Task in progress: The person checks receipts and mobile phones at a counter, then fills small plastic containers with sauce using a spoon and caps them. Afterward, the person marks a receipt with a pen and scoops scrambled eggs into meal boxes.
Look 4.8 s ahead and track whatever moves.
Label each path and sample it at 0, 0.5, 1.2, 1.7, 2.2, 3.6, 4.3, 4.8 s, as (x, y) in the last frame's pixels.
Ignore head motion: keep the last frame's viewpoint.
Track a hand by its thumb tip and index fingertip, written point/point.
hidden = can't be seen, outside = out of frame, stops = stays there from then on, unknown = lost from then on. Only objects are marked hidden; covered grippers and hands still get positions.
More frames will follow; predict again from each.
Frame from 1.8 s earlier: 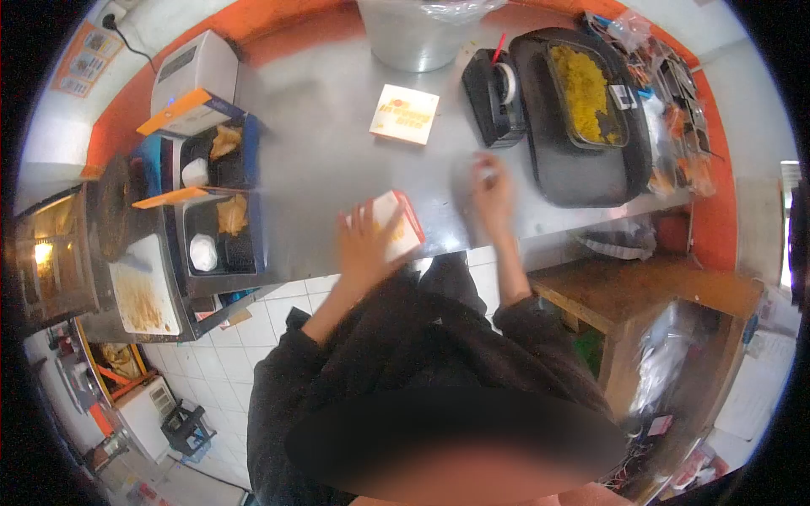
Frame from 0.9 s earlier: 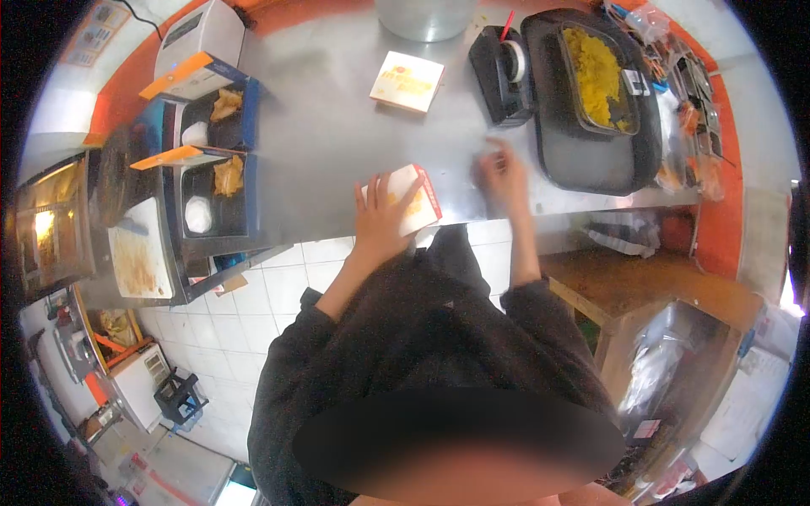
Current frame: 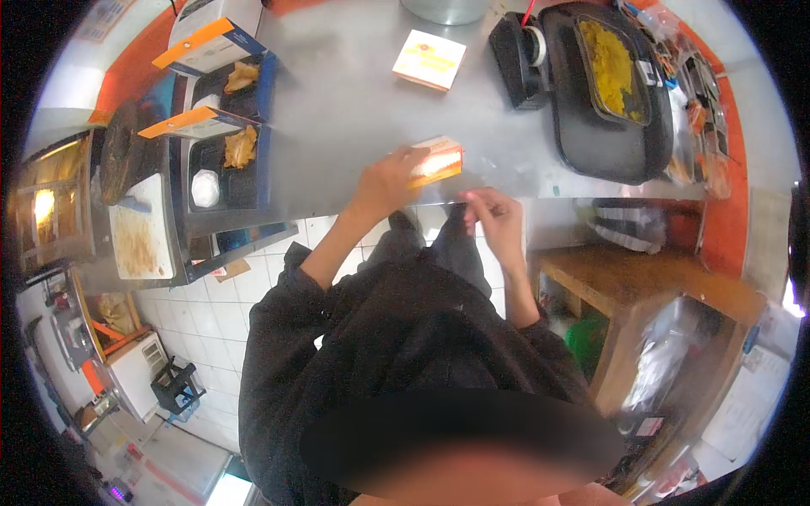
small white and orange food box: (433, 163) (427, 137) (439, 50) stops
white paper receipt: hidden hidden hidden (646, 478) (646, 478) (648, 476) (638, 496) (664, 488)
left hand: (419, 184)/(429, 152) (409, 152)/(417, 117) (524, 218)/(534, 191) (594, 425)/(594, 423) (644, 415)/(637, 415) (698, 433)/(702, 429) stops
right hand: (470, 195)/(463, 197) (479, 222)/(504, 178) (519, 338)/(531, 326) (548, 443)/(554, 440) (584, 438)/(588, 433) (639, 483)/(642, 489) (633, 502)/(641, 505) (662, 493)/(665, 496)

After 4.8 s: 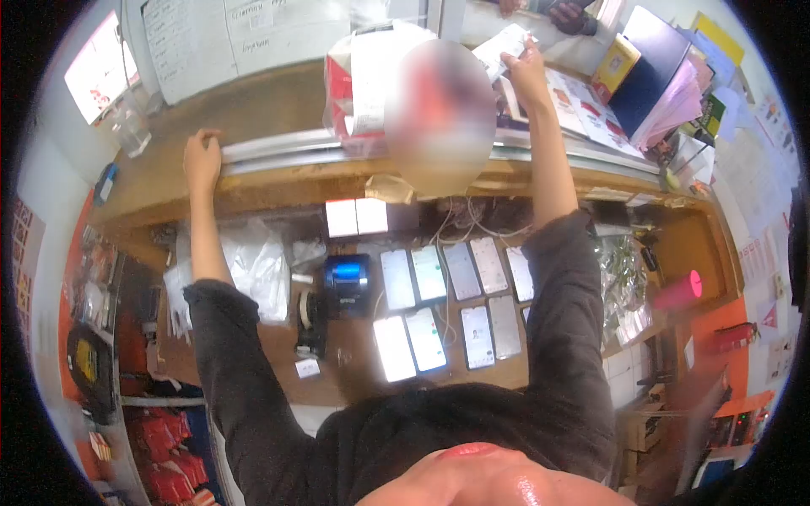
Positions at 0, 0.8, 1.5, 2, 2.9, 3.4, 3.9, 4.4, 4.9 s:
white paper receipt: (501, 51) (500, 25) hidden hidden hidden hidden hidden hidden hidden
left hand: (212, 139)/(215, 133) (202, 140)/(208, 135) (256, 446)/(249, 436) (199, 503)/(197, 501) outside outside unknown
right hand: (500, 52)/(521, 30) (497, 23)/(520, 12) (336, 187)/(336, 166) (163, 464)/(160, 468) unknown

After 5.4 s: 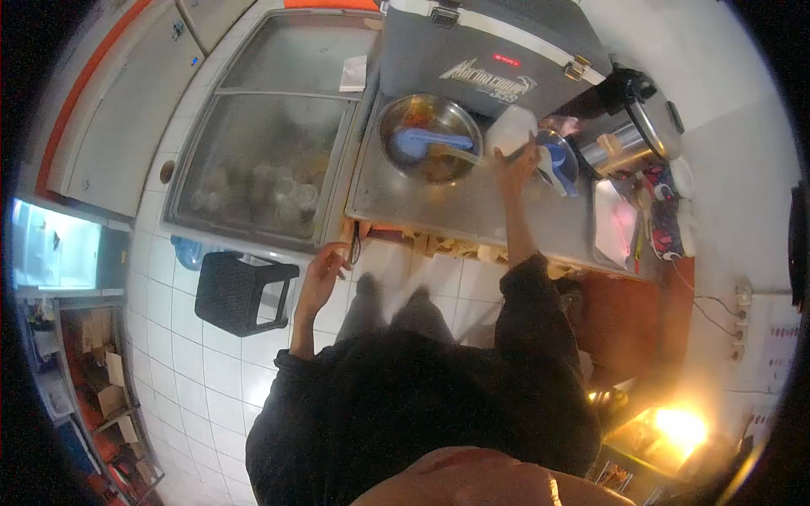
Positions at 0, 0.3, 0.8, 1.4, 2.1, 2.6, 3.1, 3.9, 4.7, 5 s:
stack of clear plastic containers: (510, 130) (510, 121) (546, 132) (544, 170) (532, 207) (506, 204) (496, 222) (488, 222) (515, 128) (514, 126)
small clear plastic container: hidden hidden hidden hidden hidden hidden hidden (540, 199) (565, 235) (570, 254)
left hand: (340, 259)/(347, 248) (373, 225)/(380, 213) (468, 152)/(471, 134) (531, 182)/(532, 135) (509, 212)/(506, 176) (533, 190)/(521, 168) (524, 215)/(507, 187) (512, 209)/(497, 189) (520, 144)/(518, 113) (518, 144)/(517, 112)
right hand: (493, 152)/(532, 132) (490, 128)/(527, 117) (540, 130)/(574, 126) (539, 171)/(576, 168) (558, 198)/(599, 198) (508, 227)/(529, 195) (526, 212)/(520, 197) (548, 198)/(540, 193) (574, 226)/(569, 224) (580, 252)/(577, 252)

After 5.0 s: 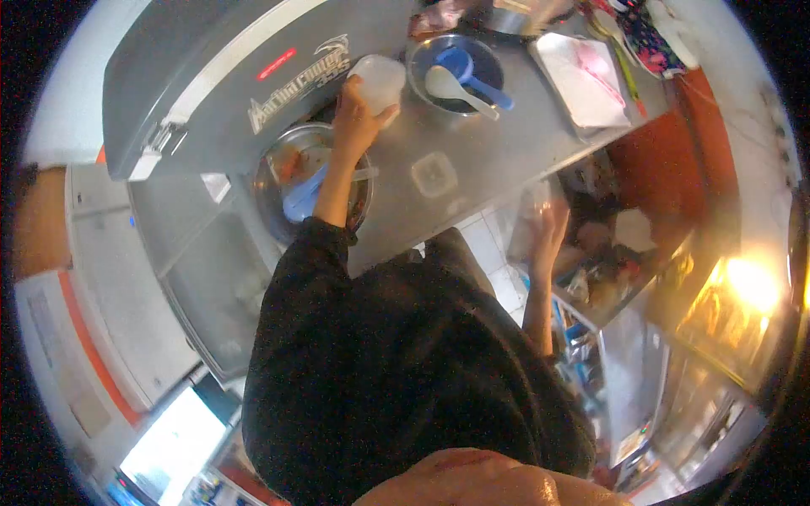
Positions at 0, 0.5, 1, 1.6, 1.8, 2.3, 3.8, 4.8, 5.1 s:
stack of clear plastic containers: (376, 83) (380, 102) stops
small clear plastic container: (433, 175) (438, 179) (558, 341) (567, 418) (582, 413) (605, 424) (624, 398) stops
small clear plastic container: (537, 213) (535, 311) (557, 384) (561, 432) (577, 429) (589, 443) (604, 435) (625, 426) (626, 428)
sliding glass warmer door: hidden hidden (685, 378) (685, 378) (685, 378) (685, 378) (685, 378) (685, 378) (686, 402)
left hand: (393, 109)/(359, 78) (458, 199)/(455, 149) (563, 370)/(589, 345) (573, 441)/(584, 431) (588, 432)/(599, 426) (614, 441)/(619, 435) (615, 440)/(632, 436) (625, 420)/(643, 416) (656, 446)/(668, 445)
right hand: (549, 209)/(548, 198) (539, 324)/(543, 313) (566, 410)/(566, 396) (569, 441)/(572, 443) (587, 438)/(589, 437) (601, 448)/(599, 449) (613, 441)/(609, 439) (623, 437)/(628, 440) (626, 442)/(631, 442)

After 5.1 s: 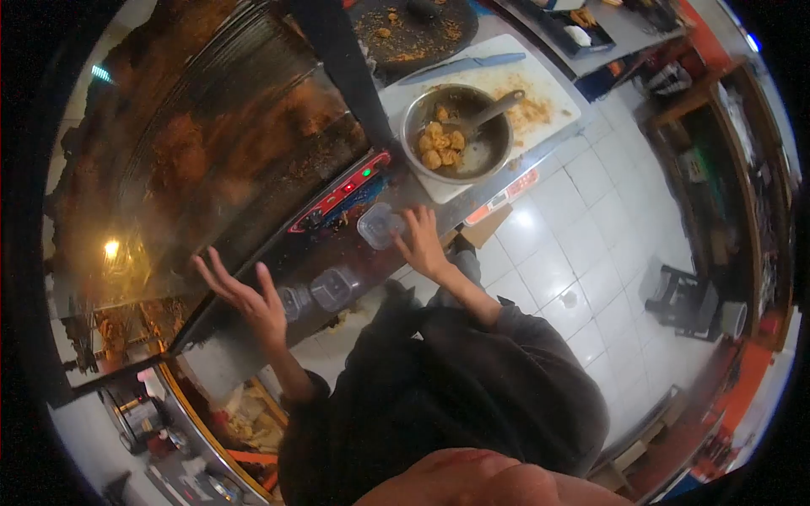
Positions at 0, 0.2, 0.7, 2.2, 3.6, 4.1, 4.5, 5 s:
rectangular steel sauce pan: (162, 276) (162, 276) (162, 276) (162, 276) (161, 280) (156, 299) (192, 342) (245, 352)
steel pan lid: hidden hidden hidden hidden (136, 280) (137, 304) (178, 344) (237, 352)
sliding glass warmer door: (177, 234) (201, 195) (235, 202) (215, 177) (169, 298) stops
left hand: (259, 262)/(211, 247) (246, 193)/(187, 198) (323, 250)/(309, 235) (146, 293)/(149, 286) (140, 311)/(143, 304) (145, 337)/(146, 329) (182, 378)/(183, 372) (218, 370)/(223, 364)
right hand: (395, 234)/(399, 210) (423, 228)/(420, 212) (393, 244)/(380, 242) (320, 293)/(313, 293) (148, 291)/(150, 284) (153, 325)/(155, 321) (196, 377)/(195, 366) (252, 389)/(258, 387)

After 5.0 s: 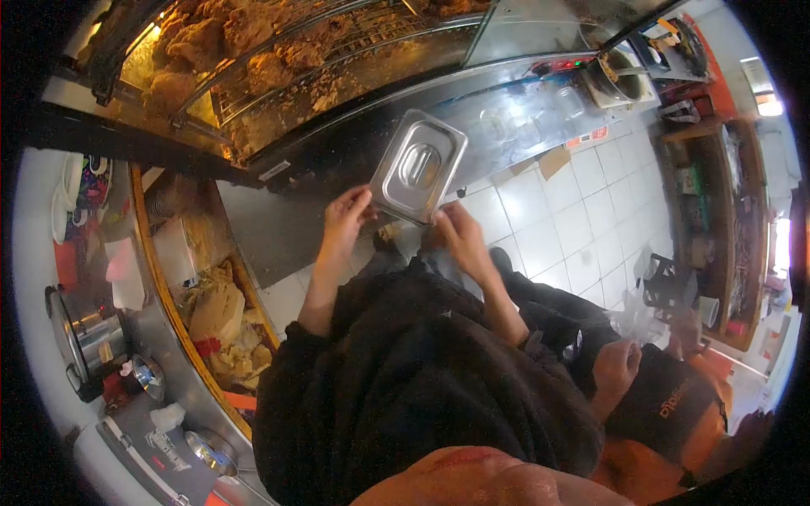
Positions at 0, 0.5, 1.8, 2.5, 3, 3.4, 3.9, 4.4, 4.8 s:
rectangular steel sauce pan: (416, 173) (405, 176) (364, 204) (366, 199) (366, 198) (364, 199) (366, 198) (369, 196) (383, 191)
steel pan lid: (418, 164) (396, 167) (403, 135) stops
metal sauce spoon: hidden hidden (351, 207) (383, 191) (365, 196) (358, 200) (367, 206) (360, 212) (372, 204)
left hand: (361, 193)/(366, 188) (347, 189)/(353, 184) (320, 233)/(321, 226) (331, 244)/(316, 217) (332, 244)/(313, 214) (333, 244)/(314, 213) (340, 251)/(315, 213) (340, 247)/(318, 211) (354, 241)/(332, 204)
right hand: (438, 217)/(441, 218) (414, 169)/(397, 158) (369, 187)/(353, 177) (413, 205)/(410, 204) (389, 212)/(392, 209) (384, 218)/(381, 210) (378, 200)/(384, 201) (380, 220)/(378, 214) (401, 213)/(400, 208)

